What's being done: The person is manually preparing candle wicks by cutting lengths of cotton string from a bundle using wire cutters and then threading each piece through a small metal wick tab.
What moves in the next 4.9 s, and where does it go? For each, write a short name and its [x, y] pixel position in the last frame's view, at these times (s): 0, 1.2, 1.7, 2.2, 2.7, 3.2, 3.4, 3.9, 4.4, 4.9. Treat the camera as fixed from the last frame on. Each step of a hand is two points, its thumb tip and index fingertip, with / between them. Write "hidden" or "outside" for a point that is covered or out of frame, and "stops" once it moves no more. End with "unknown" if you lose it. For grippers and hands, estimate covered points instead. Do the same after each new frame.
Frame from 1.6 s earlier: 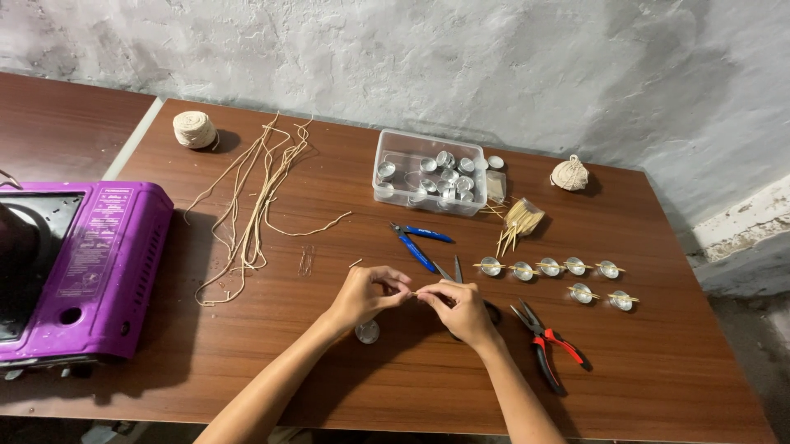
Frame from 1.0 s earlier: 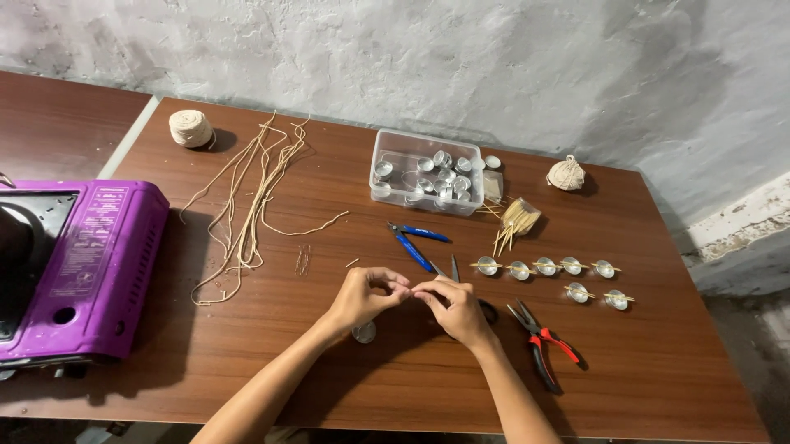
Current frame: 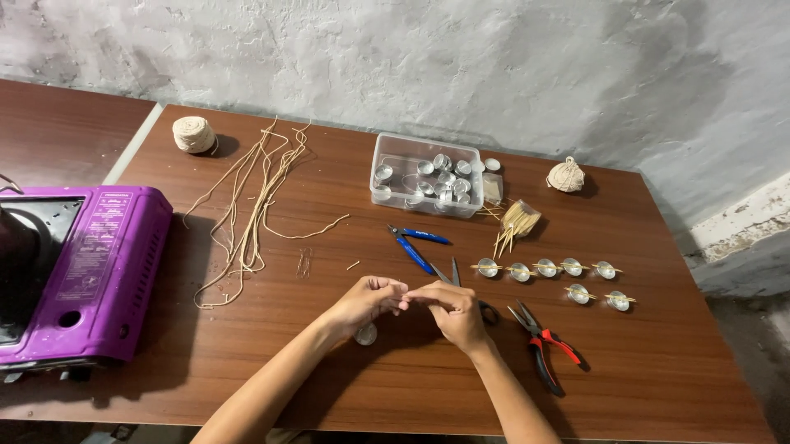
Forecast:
left hand: [407, 289]/[410, 293] [400, 286]/[392, 292] [406, 294]/[400, 291] [410, 299]/[405, 290] [404, 295]/[395, 294] [404, 299]/[402, 282] stops
right hand: [416, 293]/[405, 296] [422, 289]/[410, 293] [421, 290]/[410, 293] [422, 283]/[411, 283] [423, 288]/[410, 289] [418, 296]/[413, 292] [414, 300]/[411, 300] [422, 292]/[420, 290] stops

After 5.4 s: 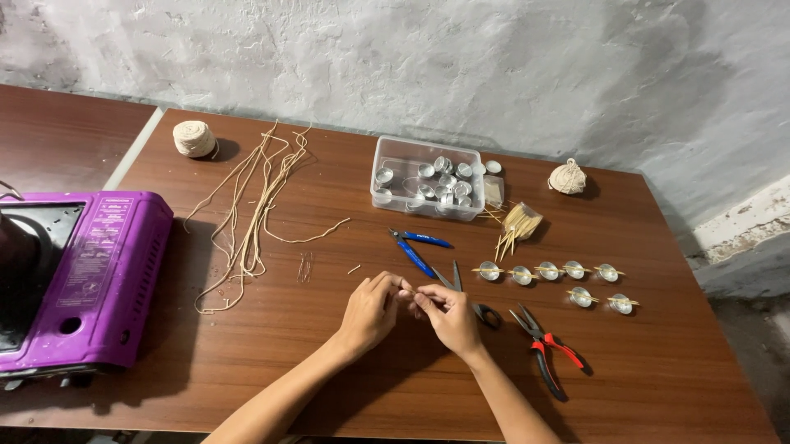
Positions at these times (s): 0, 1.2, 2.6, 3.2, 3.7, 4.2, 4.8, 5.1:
short cut wick piece: [354, 269] [354, 269] [354, 269] [354, 269] [360, 268] [364, 268] [391, 281] [397, 285]
left hand: [404, 294]/[403, 290] [414, 296]/[409, 298] [412, 289]/[410, 286] [410, 292]/[407, 287] [355, 266]/[350, 258] [352, 271]/[349, 264] [388, 286]/[381, 281] [396, 289]/[395, 278]
right hand: [411, 294]/[407, 296] [410, 306]/[406, 313] [411, 299]/[414, 307] [406, 298]/[405, 296] [419, 289]/[416, 288] [420, 292]/[415, 283] [413, 296]/[417, 276] [409, 297]/[410, 278]

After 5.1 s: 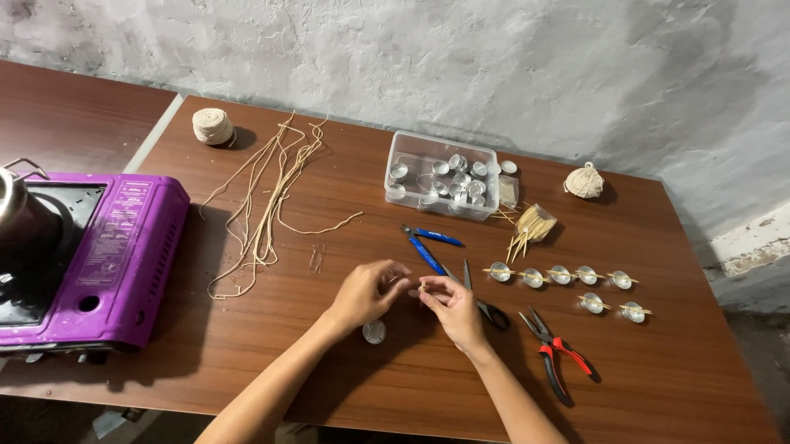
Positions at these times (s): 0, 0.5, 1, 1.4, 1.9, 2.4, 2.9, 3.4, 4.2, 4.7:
red and black needle-nose pliers: [551, 345] [551, 345] [551, 345] [551, 345] [554, 347] [576, 357] [443, 312] [438, 307] [432, 293] [435, 307]
black-handled scissors: [474, 297] [474, 297] [474, 297] [474, 297] [474, 297] [474, 297] [474, 297] [474, 297] [455, 371] [463, 329]
short wick piece with thin wire: [421, 287] [417, 290] [415, 292] [412, 289] [408, 261] [413, 262] [421, 269] [419, 271] [412, 261] [426, 268]
left hand: [407, 285]/[406, 274] [413, 295]/[411, 289] [410, 297]/[406, 292] [412, 290]/[410, 283] [406, 267]/[408, 264] [408, 271]/[404, 259] [414, 277]/[413, 264] [411, 276]/[407, 260] [406, 267]/[403, 255] [416, 275]/[412, 266]
right hand: [419, 294]/[421, 275] [417, 298]/[416, 283] [413, 301]/[414, 286] [420, 301]/[425, 274] [543, 365]/[578, 353] [582, 375]/[585, 369] [452, 327]/[456, 339] [443, 327]/[449, 329] [424, 302]/[436, 305] [431, 311]/[429, 310]

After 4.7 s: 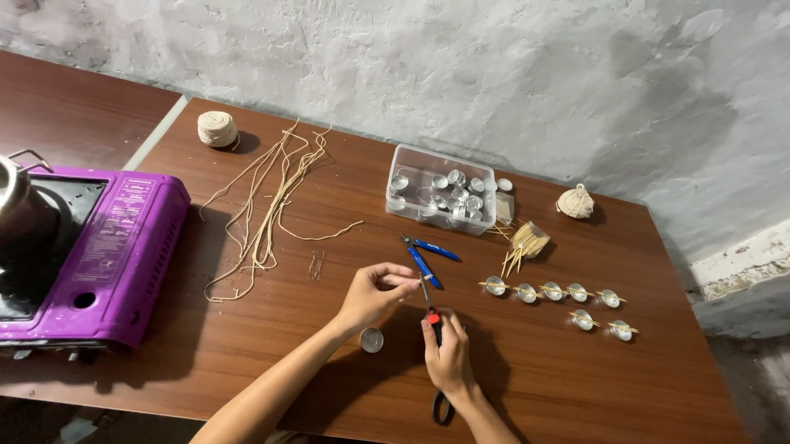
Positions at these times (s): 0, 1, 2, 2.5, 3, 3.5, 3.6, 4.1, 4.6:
red and black needle-nose pliers: [433, 317] [438, 287] [442, 294] stops
short wick piece with thin wire: [425, 279] [421, 253] [423, 264] stops
left hand: [416, 285]/[412, 277] [413, 260]/[417, 261] [419, 271]/[420, 268] stops
right hand: [428, 321]/[426, 320] [432, 297]/[438, 299] [435, 306]/[445, 312] [434, 308]/[447, 283] [434, 309]/[449, 286] [435, 310]/[446, 288] [439, 307]/[447, 302] [436, 309]/[446, 294] [437, 309]/[450, 312]

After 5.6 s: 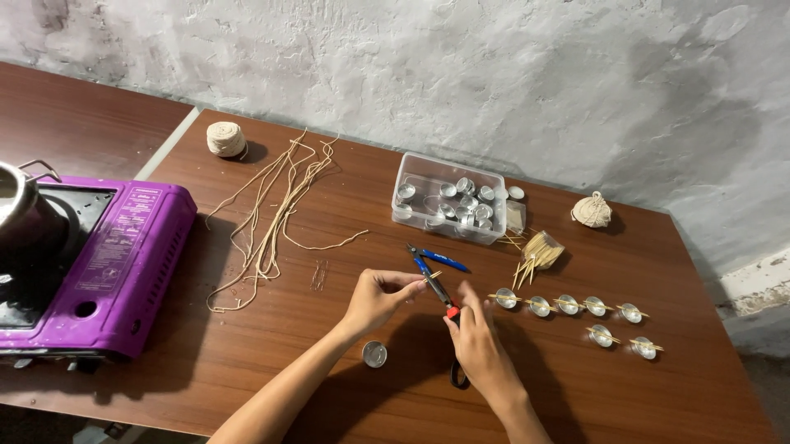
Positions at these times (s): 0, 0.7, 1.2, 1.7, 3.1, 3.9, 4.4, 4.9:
right hand: [445, 322]/[457, 313] [451, 320]/[453, 303] [445, 324]/[450, 329] [444, 323]/[453, 329] [443, 322]/[451, 328] [444, 322]/[452, 328] [444, 321]/[452, 328] [441, 323]/[447, 307]

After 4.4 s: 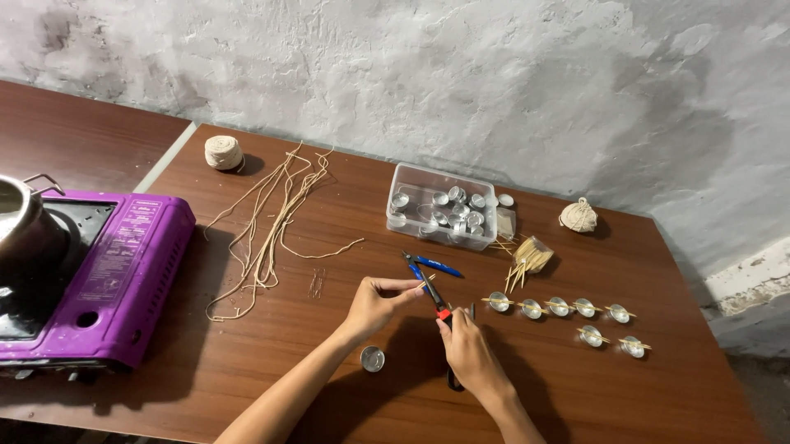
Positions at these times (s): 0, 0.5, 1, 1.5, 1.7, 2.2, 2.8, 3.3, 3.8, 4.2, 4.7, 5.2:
right hand: [439, 323]/[447, 330] [436, 326]/[442, 310] [439, 323]/[447, 328] [438, 324]/[448, 331] [438, 324]/[445, 332] [439, 326]/[445, 331] [439, 326]/[440, 320] [441, 324]/[444, 330] [436, 326]/[444, 333] [441, 326]/[448, 335] stops

